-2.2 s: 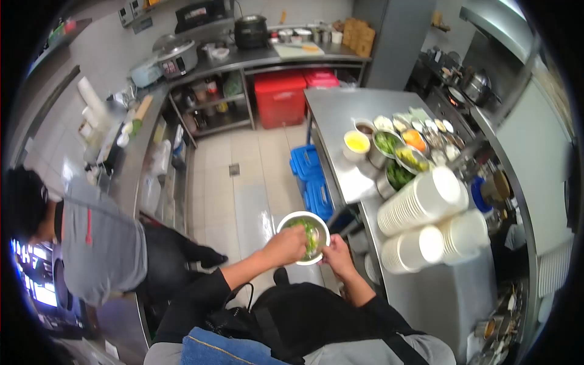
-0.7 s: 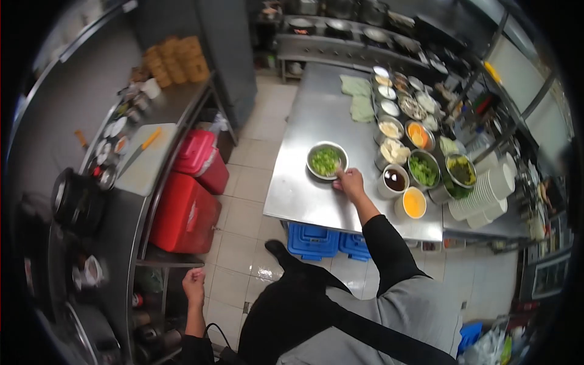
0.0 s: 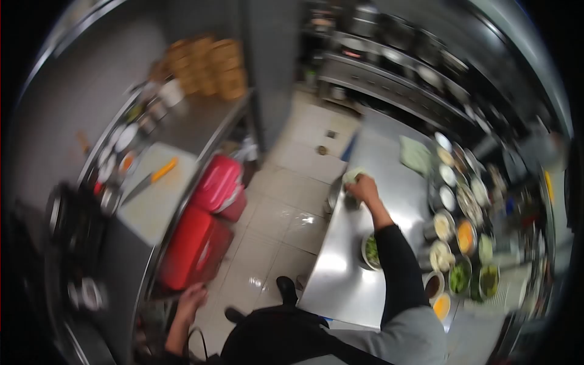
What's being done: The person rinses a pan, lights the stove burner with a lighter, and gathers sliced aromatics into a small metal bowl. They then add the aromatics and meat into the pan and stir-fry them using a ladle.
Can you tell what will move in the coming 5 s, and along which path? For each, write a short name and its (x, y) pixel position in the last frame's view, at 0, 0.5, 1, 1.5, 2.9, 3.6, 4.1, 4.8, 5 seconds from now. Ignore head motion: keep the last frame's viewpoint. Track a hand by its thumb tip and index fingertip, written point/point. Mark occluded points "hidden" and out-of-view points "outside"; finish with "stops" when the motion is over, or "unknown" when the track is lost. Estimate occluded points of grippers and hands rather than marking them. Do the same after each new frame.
small metal bowl: (372, 251) (372, 251) (372, 251) (372, 251) (368, 110) (379, 114) (393, 120) (408, 114) (407, 111)
chopped green aromatics: (372, 250) (372, 250) (372, 250) (372, 250) (368, 111) (379, 115) (393, 121) (408, 114) (406, 112)
pale green cloth: (352, 179) (128, 307) (126, 244) hidden hidden hidden hidden hidden hidden
metal bowl of white balls: (478, 190) (478, 190) (478, 190) (478, 190) (478, 185) (485, 216) (460, 274) (464, 266) (464, 266)
left hand: (202, 292)/(201, 285) (124, 309)/(128, 311) (131, 256)/(126, 244) (162, 191)/(165, 185) (358, 101)/(357, 100) (370, 104)/(370, 104) (388, 108)/(388, 108) (406, 98)/(405, 98) (403, 97)/(402, 96)
right hand: (348, 185)/(357, 180) (230, 265)/(229, 254) (196, 279)/(197, 275) (382, 268)/(382, 268) (481, 202)/(480, 207) (486, 237)/(485, 238) (452, 294)/(448, 300) (477, 187)/(479, 189) (472, 189)/(475, 192)

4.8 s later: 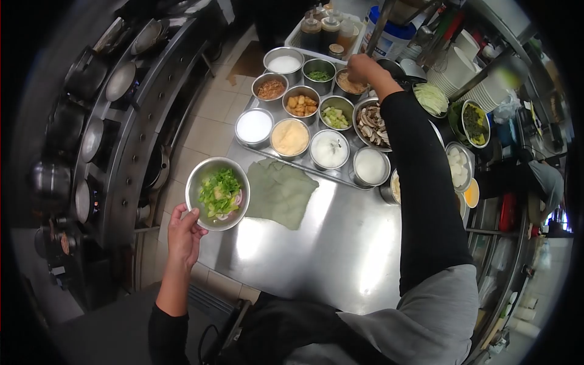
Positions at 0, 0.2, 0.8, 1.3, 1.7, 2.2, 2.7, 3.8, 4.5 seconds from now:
small metal bowl: (217, 193) (212, 196) (226, 175) (215, 175) (163, 197) (135, 198) (101, 140) (143, 155) (96, 142)
chopped green aromatics: (219, 194) (215, 196) (226, 176) (215, 179) (162, 199) (135, 199) (100, 140) (143, 154) (97, 141)
pinch of tan sliced ginger: hidden (355, 84) (357, 58) (183, 198) (127, 223) (113, 202) (92, 137) (118, 135) (92, 136)
long metal ladle: hidden hidden hidden hidden hidden hidden hidden (57, 111) (95, 22)
left hand: (195, 209)/(191, 205) (192, 213)/(187, 209) (200, 196)/(194, 191) (174, 211)/(174, 206) (121, 233)/(123, 228) (107, 214)/(108, 216) (86, 149)/(87, 152) (119, 138)/(121, 140) (89, 142)/(89, 146)
right hand: (353, 77)/(354, 71) (355, 86)/(357, 80) (350, 55)/(357, 61) (177, 188)/(181, 177) (115, 223)/(115, 219) (176, 189)/(175, 179) (131, 112)/(131, 107) (52, 120)/(54, 122) (104, 20)/(104, 21)

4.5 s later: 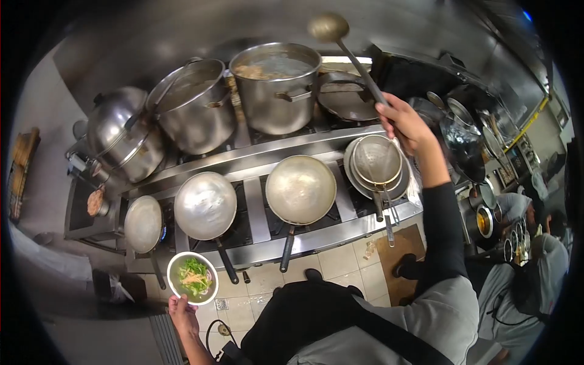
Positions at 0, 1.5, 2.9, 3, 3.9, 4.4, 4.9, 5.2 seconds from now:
small metal bowl: (193, 278) (220, 276) (262, 216) (270, 207) (300, 187) (305, 188) (270, 182) (243, 247)
chopped green aromatics: (194, 277) (219, 276) (257, 213) (264, 204) (300, 200) stops
pinch of tan sliced ginger: (192, 278) (220, 276) (263, 214) (270, 206) hidden hidden hidden hidden
long metal ladle: (360, 71) (390, 123) (347, 205) (348, 208) (355, 222) (355, 222) (350, 223) (332, 222)
left hand: (182, 296)/(180, 297) (208, 295)/(206, 295) (248, 227)/(244, 230) (256, 216)/(251, 219) (288, 196)/(289, 192) (289, 202)/(291, 199) (265, 198)/(263, 190) (237, 264)/(234, 268)
right hand: (379, 106)/(375, 100) (402, 135)/(408, 140) (372, 255)/(374, 242) (375, 255)/(376, 241) (388, 257)/(387, 244) (389, 256)/(388, 243) (386, 258)/(385, 247) (352, 249)/(348, 253)

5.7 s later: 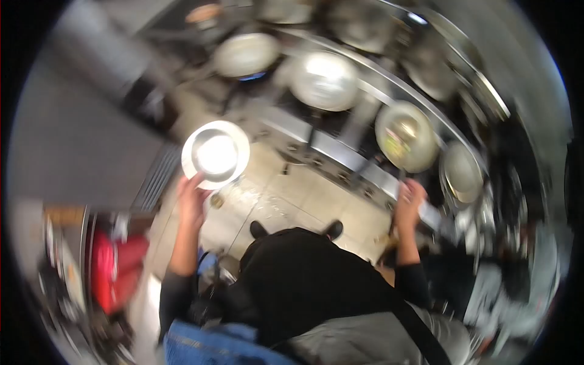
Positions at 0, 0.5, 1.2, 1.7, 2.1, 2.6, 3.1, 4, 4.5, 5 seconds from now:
small metal bowl: (215, 154) (172, 106) (158, 27) (191, 27) hidden hidden hidden hidden hidden hidden
long metal ladle: (404, 173) (391, 176) stops
left hand: (200, 172)/(201, 169) (160, 119)/(159, 123) (152, 34)/(149, 36) (185, 26)/(184, 26) (181, 28)/(180, 25) (159, 96)/(166, 81) (147, 113)/(153, 98) (149, 115)/(155, 97) (175, 135)/(184, 130) (235, 156)/(236, 153)
right hand: (400, 188)/(409, 183) (313, 239)/(319, 239) (247, 153)/(251, 156) (190, 161)/(192, 164) (210, 156)/(207, 159) (245, 122)/(247, 124) (243, 119)/(245, 123) (236, 128)/(241, 135) (233, 256)/(235, 260) (349, 259)/(356, 260)

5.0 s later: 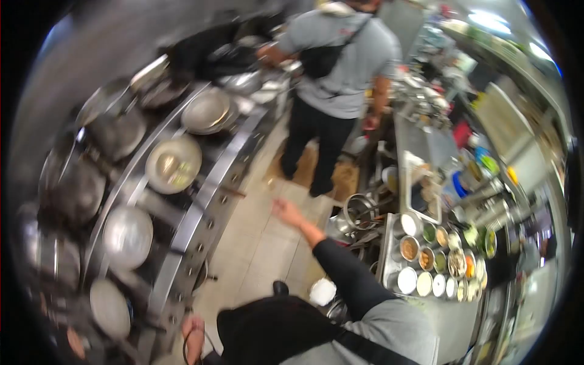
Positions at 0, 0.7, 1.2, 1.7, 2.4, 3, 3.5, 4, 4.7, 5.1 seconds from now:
long metal ladle: (201, 179) (201, 166) (207, 145) (211, 153) (209, 158) (197, 160) (212, 154) (211, 167) (211, 151) (209, 166)
left hand: (201, 321)/(199, 320) (206, 204)/(209, 212) (204, 203)/(211, 204) (200, 207)/(206, 209) (198, 208)/(204, 215) (199, 215)/(203, 219) (199, 224)/(201, 225) (195, 223)/(198, 223) (200, 220)/(199, 222) (200, 221)/(199, 223)
right hand: (272, 210)/(273, 204) (220, 179)/(219, 175) (230, 148)/(226, 144) (233, 158)/(227, 153) (228, 158)/(224, 155) (225, 156)/(217, 151) (244, 144)/(238, 141) (235, 165)/(231, 167) (233, 155)/(229, 151) (239, 163)/(233, 161)

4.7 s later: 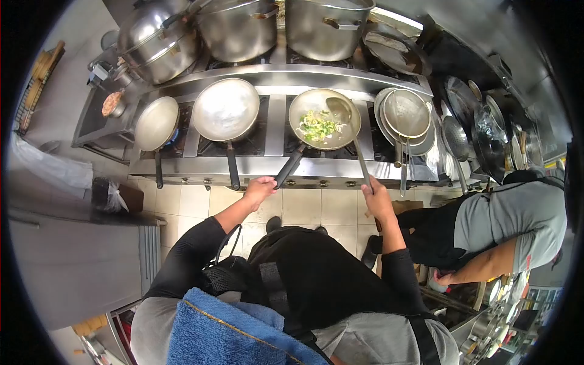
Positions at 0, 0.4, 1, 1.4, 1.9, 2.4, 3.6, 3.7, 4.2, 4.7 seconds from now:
chopped green aromatics: (318, 126) (315, 130) (326, 125) (318, 119) (296, 122) (304, 122) (327, 117) (329, 117) (338, 119) (318, 123)
long metal ladle: (360, 155) (338, 164) (353, 165) (355, 160) (323, 158) (335, 149) (368, 132) (366, 130) (380, 153) (349, 153)
left hand: (276, 182)/(276, 180) (276, 182)/(276, 181) (274, 182)/(275, 181) (275, 182)/(276, 180) (274, 181)/(276, 180) (272, 180)/(273, 179) (290, 165)/(291, 176) (289, 169)/(290, 178) (288, 174)/(288, 179) (291, 178)/(289, 180)
right hand: (363, 187)/(368, 178) (356, 201)/(357, 191) (375, 201)/(375, 182) (370, 193)/(373, 182) (333, 187)/(335, 183) (360, 185)/(361, 170) (384, 163)/(384, 156) (379, 156)/(379, 148) (415, 180)/(411, 167) (369, 177)/(365, 174)

